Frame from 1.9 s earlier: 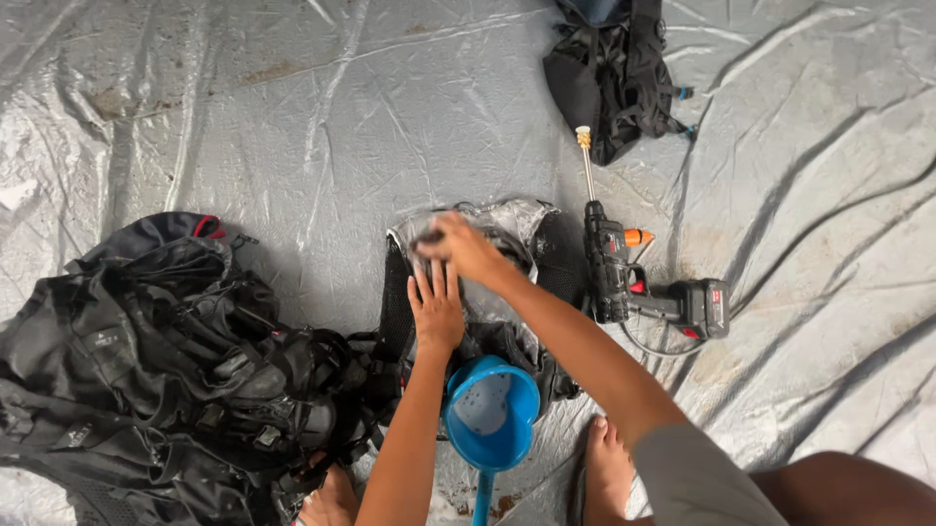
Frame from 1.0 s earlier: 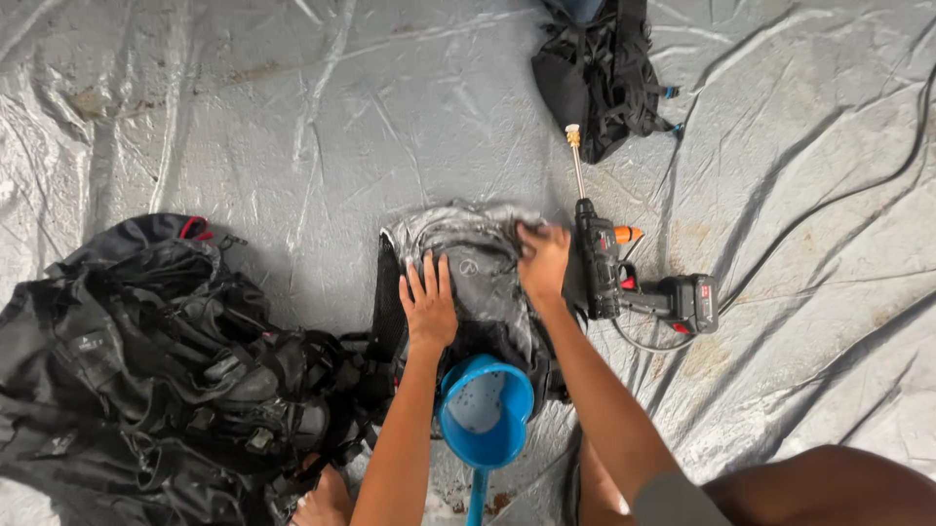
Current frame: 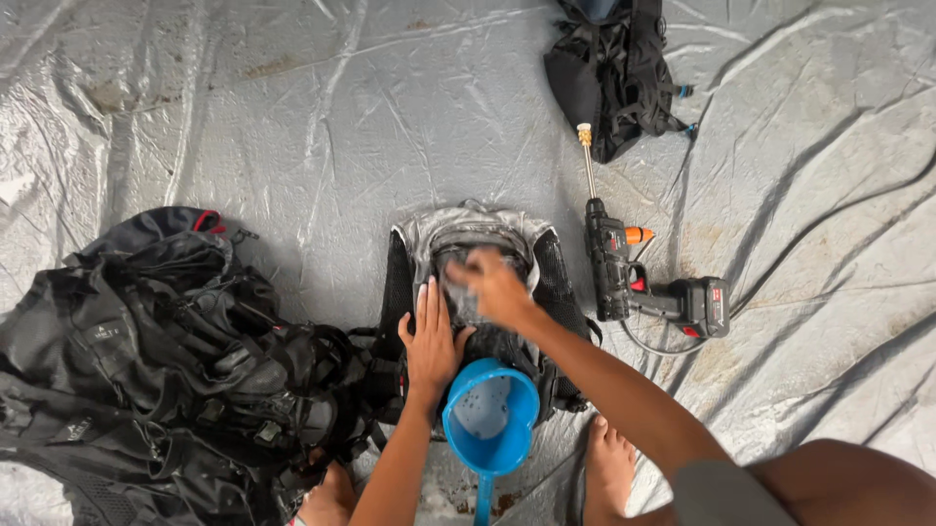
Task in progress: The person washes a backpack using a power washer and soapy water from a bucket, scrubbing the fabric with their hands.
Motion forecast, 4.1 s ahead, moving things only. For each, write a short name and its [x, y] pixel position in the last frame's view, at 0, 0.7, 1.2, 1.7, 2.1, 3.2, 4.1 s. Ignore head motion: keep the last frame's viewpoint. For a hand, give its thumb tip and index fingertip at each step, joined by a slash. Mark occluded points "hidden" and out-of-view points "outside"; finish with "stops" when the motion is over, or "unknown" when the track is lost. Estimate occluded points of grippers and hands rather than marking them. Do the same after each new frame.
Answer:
blue plastic water scoop: [490, 418] [490, 418] [490, 418] [490, 414] [537, 329] [657, 368] [647, 369]
dark brown scrub brush: [468, 270] [448, 232] [488, 246] [514, 321] [543, 333] [646, 376] [644, 380]
left hand: [477, 332]/[442, 291] [474, 328]/[456, 305] [475, 326]/[459, 304] [488, 400]/[480, 360] [507, 335]/[492, 340] [631, 371]/[613, 348] [526, 342]/[509, 295]
right hand: [465, 282]/[456, 263] [437, 278]/[408, 246] [484, 271]/[462, 248] [517, 340]/[497, 298] [532, 351]/[533, 312] [628, 382]/[636, 351] [508, 300]/[545, 297]

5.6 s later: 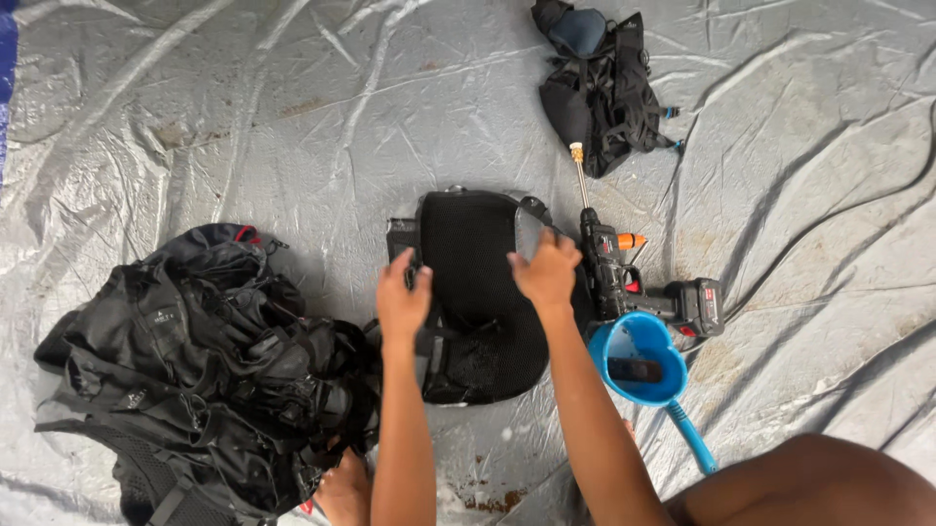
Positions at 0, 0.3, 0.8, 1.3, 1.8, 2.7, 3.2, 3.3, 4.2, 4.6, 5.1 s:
small grey and black backpack: [480, 297] [476, 294] [468, 298] [458, 300] [459, 301] [462, 305] [461, 320] stops
dark brown scrub brush: [635, 371] [635, 371] [635, 371] [635, 371] [635, 371] [633, 365] [522, 259] [488, 276] [484, 265] [470, 207] [470, 205]
left hand: [432, 275]/[417, 254] [496, 312]/[474, 270] [479, 299]/[477, 283] [488, 332]/[475, 321] [514, 310]/[483, 272] [517, 292]/[510, 245] [506, 338]/[502, 286] [509, 337]/[495, 293] stops
right hand: [504, 266]/[544, 237] [551, 293]/[572, 274] [503, 292]/[505, 273] [481, 309]/[498, 266] [626, 326]/[614, 332] [622, 393]/[628, 372] [513, 280]/[517, 248] [480, 290]/[474, 263] [479, 272]/[460, 263] [458, 224]/[444, 207] [459, 224]/[452, 205]

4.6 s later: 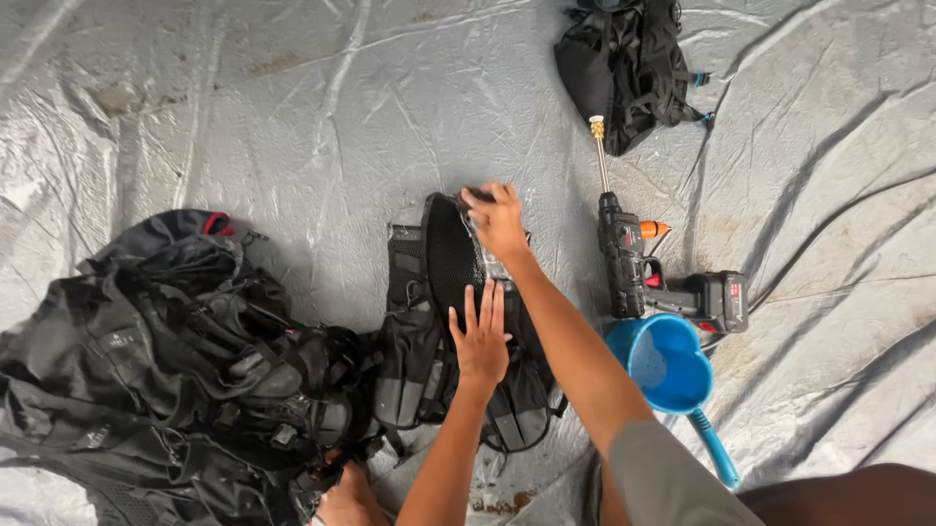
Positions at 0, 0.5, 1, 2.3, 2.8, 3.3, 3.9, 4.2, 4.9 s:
dark brown scrub brush: [480, 199] [478, 194] [506, 212] [499, 253] [513, 230] [472, 238] [432, 252] [438, 228] [375, 273]
left hand: [509, 340]/[499, 287] [507, 338]/[498, 288] [506, 339]/[498, 286] [478, 307]/[469, 303] [443, 306]/[423, 287] [453, 319]/[430, 284] [461, 339]/[454, 302] stops
right hand: [462, 213]/[447, 194] [462, 211]/[455, 189] [494, 234]/[488, 207] [484, 264]/[479, 240] [497, 247]/[519, 215] [466, 259]/[462, 229] [424, 268]/[422, 242] [432, 253]/[431, 227] [363, 290]/[353, 278]

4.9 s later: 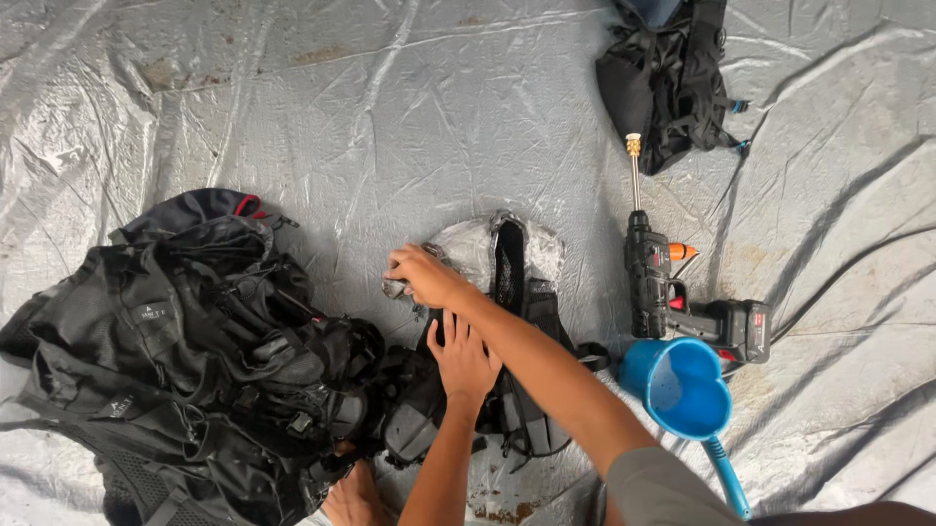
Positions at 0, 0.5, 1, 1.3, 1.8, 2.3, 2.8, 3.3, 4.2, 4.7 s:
small grey and black backpack: [486, 336] [486, 336] [486, 336] [486, 336] [486, 336] [486, 336] [486, 336] [486, 336] [513, 333] [507, 329]
dark brown scrub brush: [402, 275] [472, 241] [495, 231] [473, 268] [484, 231] [484, 217] [464, 231] [461, 249] [604, 262] [560, 306]
left hand: [484, 347]/[482, 308] [482, 346]/[480, 302] [485, 339]/[483, 297] [485, 340]/[482, 302] [485, 343]/[483, 302] [482, 344]/[482, 302] [483, 344]/[480, 304] [489, 342]/[483, 301] [504, 266]/[480, 250] [493, 319]/[460, 278]
right hand: [388, 291]/[379, 278] [470, 262]/[454, 237] [499, 264]/[469, 255] [476, 279]/[443, 283] [481, 261]/[448, 257] [477, 257]/[451, 254] [458, 249]/[439, 228] [456, 263]/[436, 250] [582, 281]/[602, 274] [551, 328]/[569, 315]

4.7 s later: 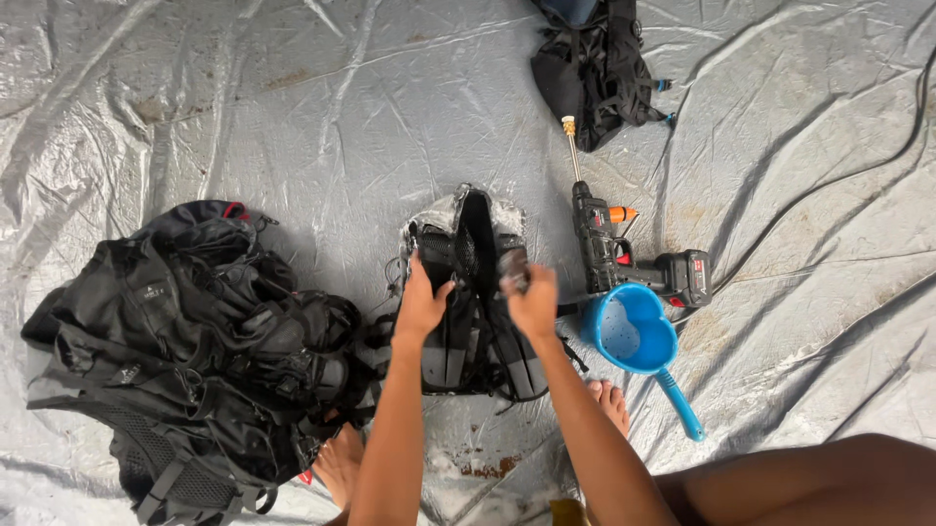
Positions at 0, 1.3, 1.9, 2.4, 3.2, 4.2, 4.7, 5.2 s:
blue plastic water scoop: [632, 329] [548, 249] stops
dark brown scrub brush: [513, 270] [523, 221] [539, 254] [451, 284] [423, 383] [420, 317] [421, 363] [456, 360]
left hand: [454, 287]/[422, 255] [447, 307]/[424, 267] [435, 307]/[424, 262] [430, 297]/[446, 266] [436, 305]/[449, 267] [435, 303]/[448, 273] [438, 294]/[449, 274] [438, 290]/[454, 265]
right hand: [507, 289]/[523, 278] [496, 247]/[516, 244] [527, 268]/[538, 261] [457, 297]/[462, 281] [428, 388]/[407, 370] [406, 341]/[397, 328] [410, 367]/[392, 354] [462, 373]/[440, 358]

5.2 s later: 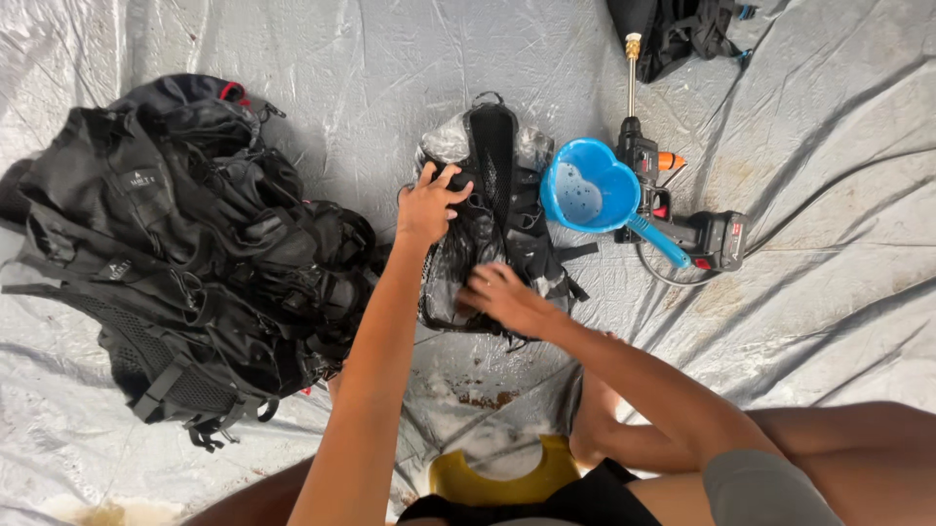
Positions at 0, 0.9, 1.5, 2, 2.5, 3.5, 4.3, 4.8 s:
dark brown scrub brush: [472, 297] [472, 287] [464, 323] [484, 243] [462, 255] [464, 237] [445, 175] [460, 208]
left hand: [461, 220]/[482, 194] [459, 245]/[476, 214] [464, 246]/[477, 214] [462, 306]/[473, 217] [473, 310]/[445, 209] [478, 315]/[445, 213] [464, 320]/[462, 225] [470, 310]/[461, 236]
right hand: [476, 311]/[456, 293] [463, 313]/[444, 306] [468, 325]/[464, 323] [478, 263]/[448, 246] [459, 267]/[447, 231] [462, 251]/[456, 217] [439, 196]/[438, 171] [465, 227]/[464, 196]

